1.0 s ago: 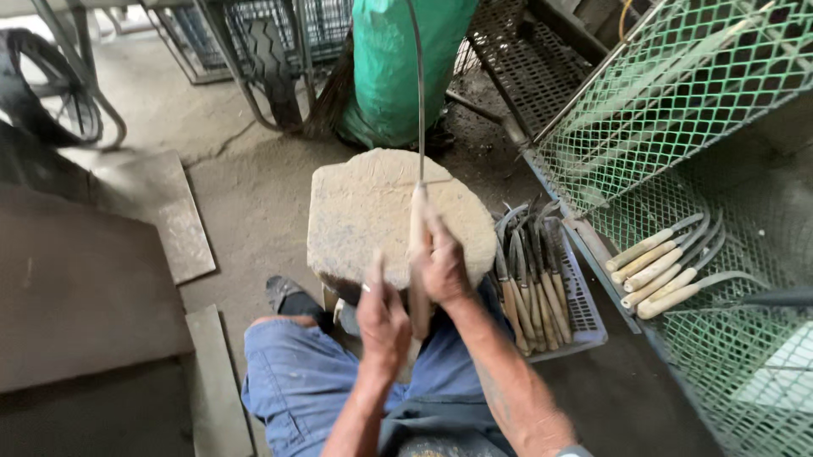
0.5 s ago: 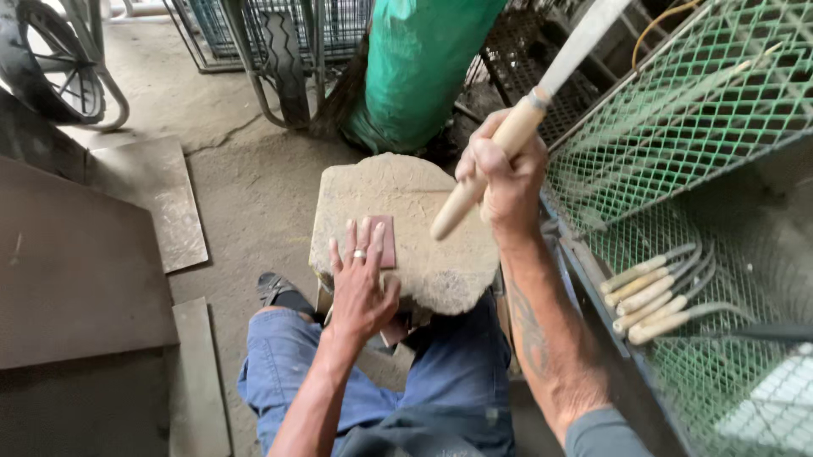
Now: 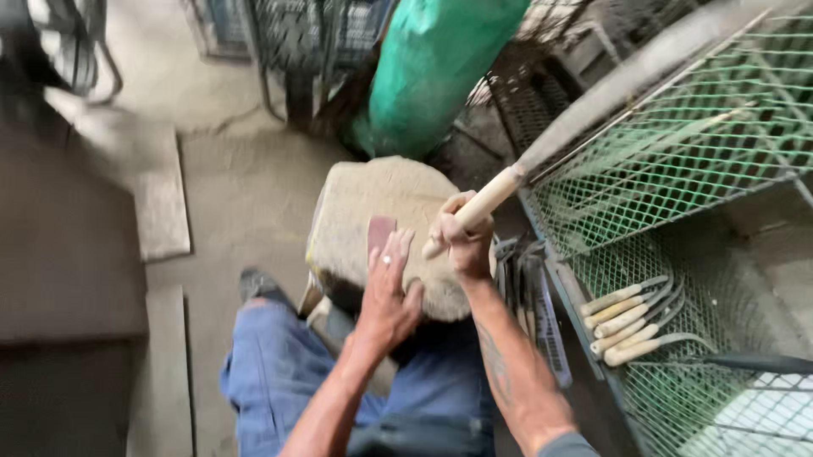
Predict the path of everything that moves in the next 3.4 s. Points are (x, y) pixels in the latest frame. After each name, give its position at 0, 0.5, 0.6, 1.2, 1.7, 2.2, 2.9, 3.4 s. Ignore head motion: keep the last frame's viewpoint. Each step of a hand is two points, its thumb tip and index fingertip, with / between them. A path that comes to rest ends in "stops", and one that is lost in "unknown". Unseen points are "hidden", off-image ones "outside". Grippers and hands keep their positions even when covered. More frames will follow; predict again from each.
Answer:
sickle with pale wooden handle: (514, 175) (475, 175) (497, 171) (505, 283) (516, 299) (540, 300) hidden hidden
sickle with pale wooden handle: (634, 289) (634, 289) (634, 289) (634, 289) (634, 289) (634, 289) (634, 289) (651, 270)
left hand: (418, 279)/(409, 229) (467, 255)/(444, 206) (501, 261)/(485, 212) (522, 305)/(517, 293) (537, 313)/(532, 307) (554, 308)/(553, 308) (598, 310)/(584, 313) (608, 290)/(593, 293)
right hand: (443, 210)/(447, 205) (425, 218)/(428, 206) (453, 256)/(455, 237) (514, 345)/(528, 324) (522, 351)/(527, 342) (553, 354)/(567, 343) (573, 329)/(593, 321) (624, 294)/(613, 290)

